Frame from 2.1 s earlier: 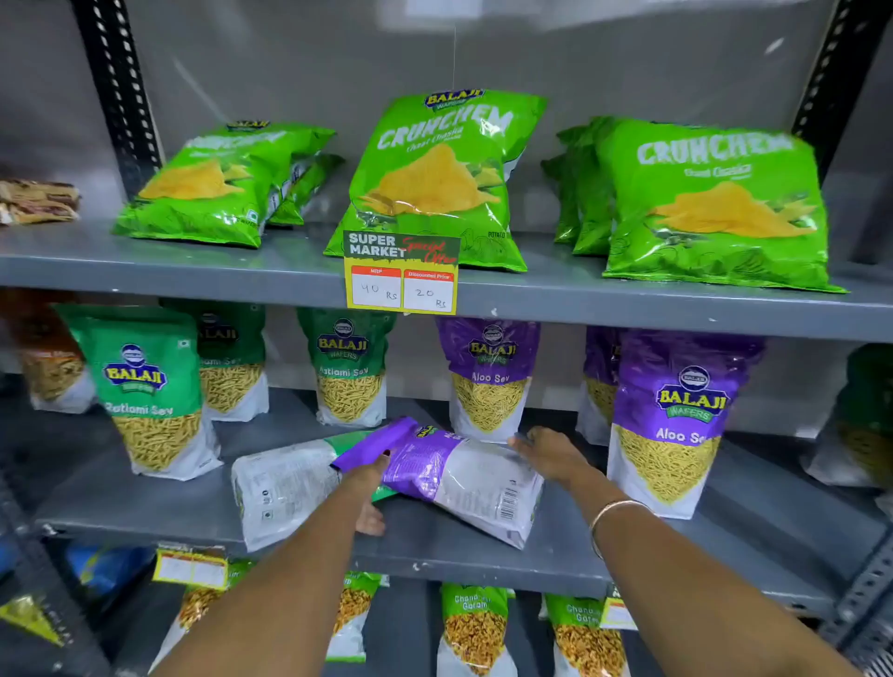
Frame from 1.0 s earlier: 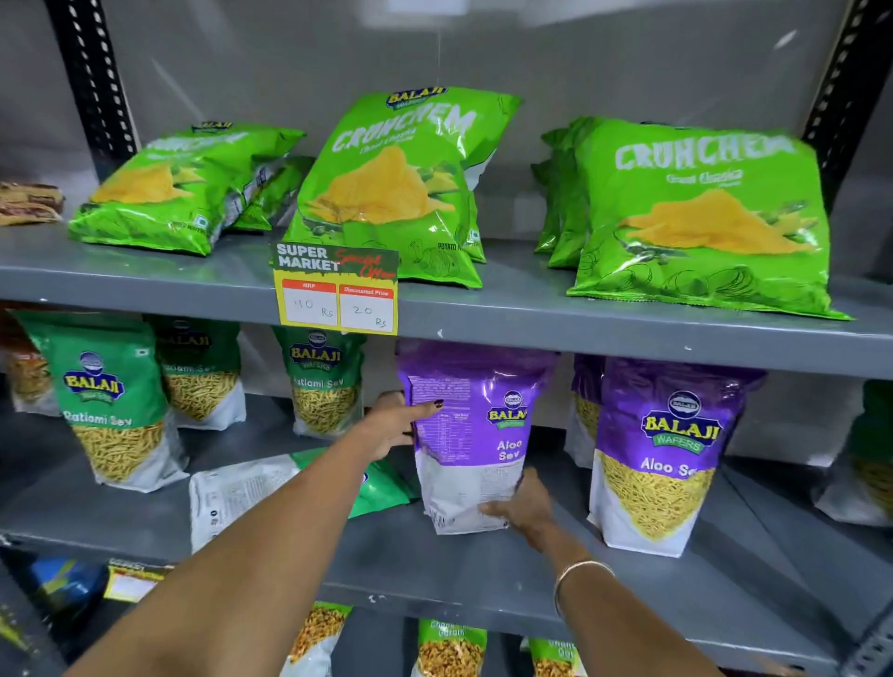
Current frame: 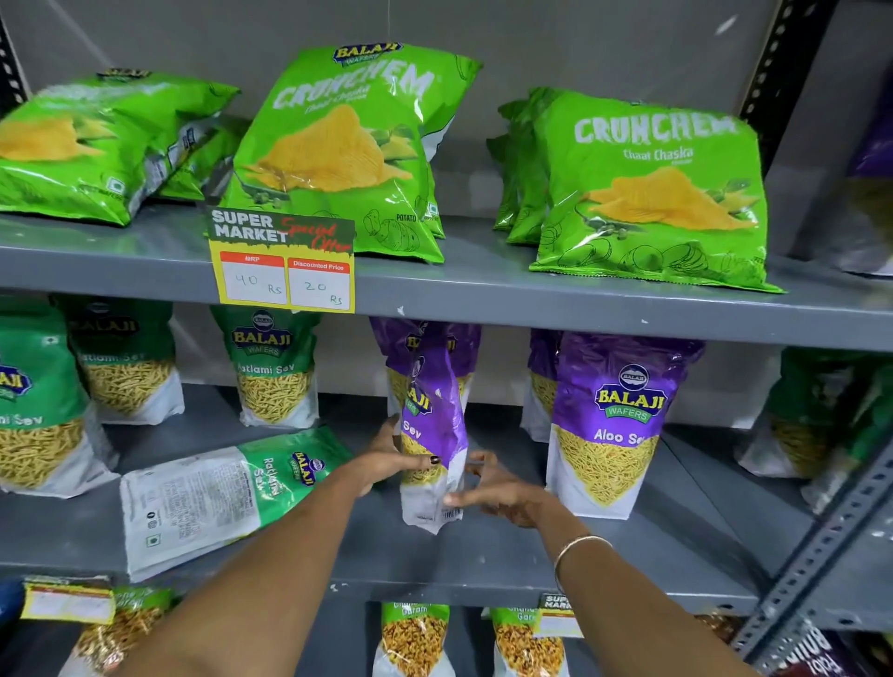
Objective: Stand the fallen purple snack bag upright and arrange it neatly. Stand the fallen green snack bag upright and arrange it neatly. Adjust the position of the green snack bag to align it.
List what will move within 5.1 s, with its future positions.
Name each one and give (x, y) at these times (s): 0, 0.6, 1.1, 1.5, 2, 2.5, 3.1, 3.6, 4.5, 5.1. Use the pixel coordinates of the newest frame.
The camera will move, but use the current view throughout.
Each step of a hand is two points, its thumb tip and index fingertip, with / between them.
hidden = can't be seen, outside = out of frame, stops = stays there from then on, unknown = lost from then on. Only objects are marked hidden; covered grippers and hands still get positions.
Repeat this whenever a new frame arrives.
purple Aloo Sev snack bag: (431, 433) (444, 417) (454, 414) stops
green Ratlami Sev snack bag: (230, 496) (230, 496) (230, 496) (206, 498) (161, 454) (166, 403) (189, 414) (213, 423) (246, 401) (239, 400)
left hand: (434, 469)/(403, 425) (418, 462)/(400, 436) (346, 444)/(322, 420) (217, 454)/(220, 462) (164, 478)/(173, 463) (198, 470)/(201, 429) (166, 483)/(184, 469) (222, 471)/(223, 439) (218, 462)/(196, 440) outside
right hand: (441, 504)/(466, 465) (468, 474)/(470, 446) (467, 504)/(471, 514) (327, 477)/(322, 494) (308, 386)/(316, 381) (268, 353)/(273, 348) (242, 468)/(261, 437) (214, 494)/(267, 440) (252, 471)/(291, 457) (49, 461)/(136, 426)

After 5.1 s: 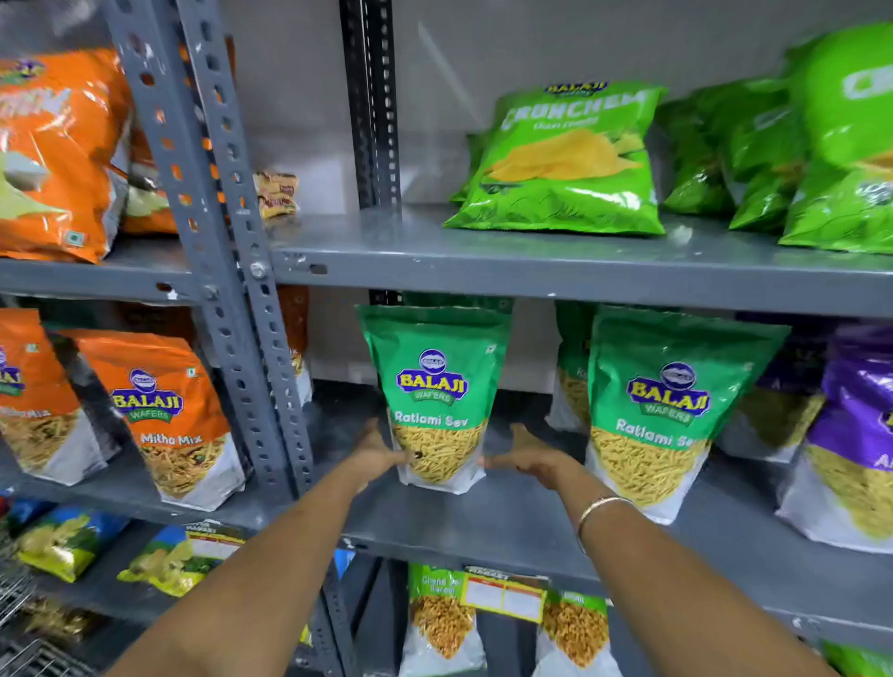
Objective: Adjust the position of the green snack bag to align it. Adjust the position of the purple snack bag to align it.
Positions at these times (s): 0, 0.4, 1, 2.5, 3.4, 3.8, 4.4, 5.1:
purple Aloo Sev snack bag: (854, 444) (854, 444) (854, 444) (854, 444) (854, 444) (854, 444) outside outside
green Ratlami Sev snack bag: (663, 415) (663, 415) (663, 415) (672, 447) (669, 465) stops
green Ratlami Sev snack bag: (435, 398) (436, 402) (432, 437) (406, 438) stops
left hand: (414, 456)/(382, 426) (408, 462)/(399, 443) (401, 501)/(383, 477) (650, 518)/(612, 494) (630, 569)/(594, 578) (849, 572)/(828, 580) outside/(819, 516) outside/(869, 542)
right hand: (478, 462)/(510, 430) (444, 461)/(461, 441) (442, 501)/(460, 478) (696, 529)/(694, 480) (722, 543)/(752, 504) outside outside outside

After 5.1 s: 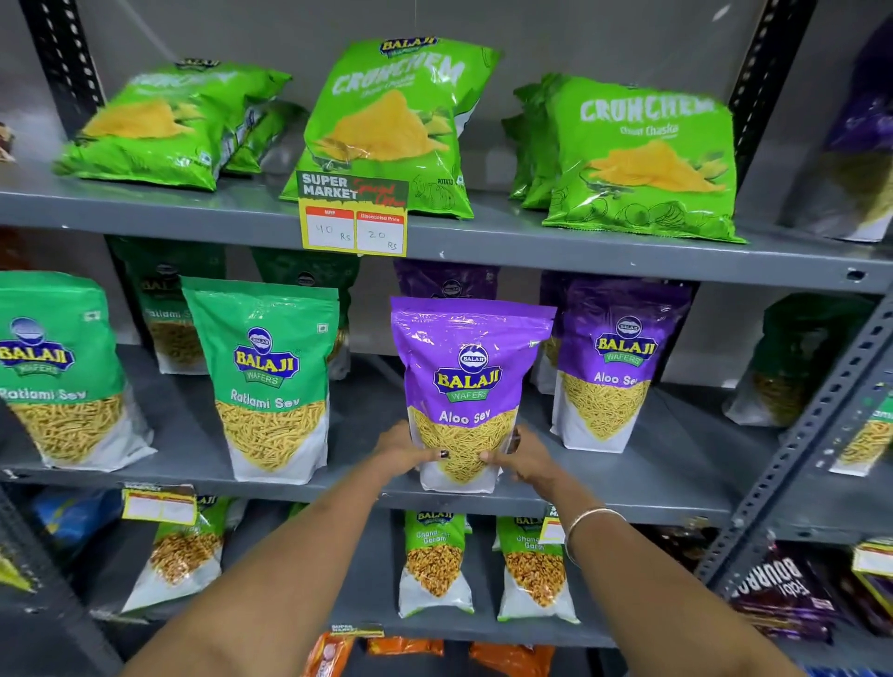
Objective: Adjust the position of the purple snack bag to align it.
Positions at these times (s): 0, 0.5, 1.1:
left hand: (445, 454)/(430, 433) (529, 473)/(519, 484) (595, 429)/(580, 407)
right hand: (469, 460)/(493, 439) (581, 440)/(613, 429) (637, 439)/(631, 407)

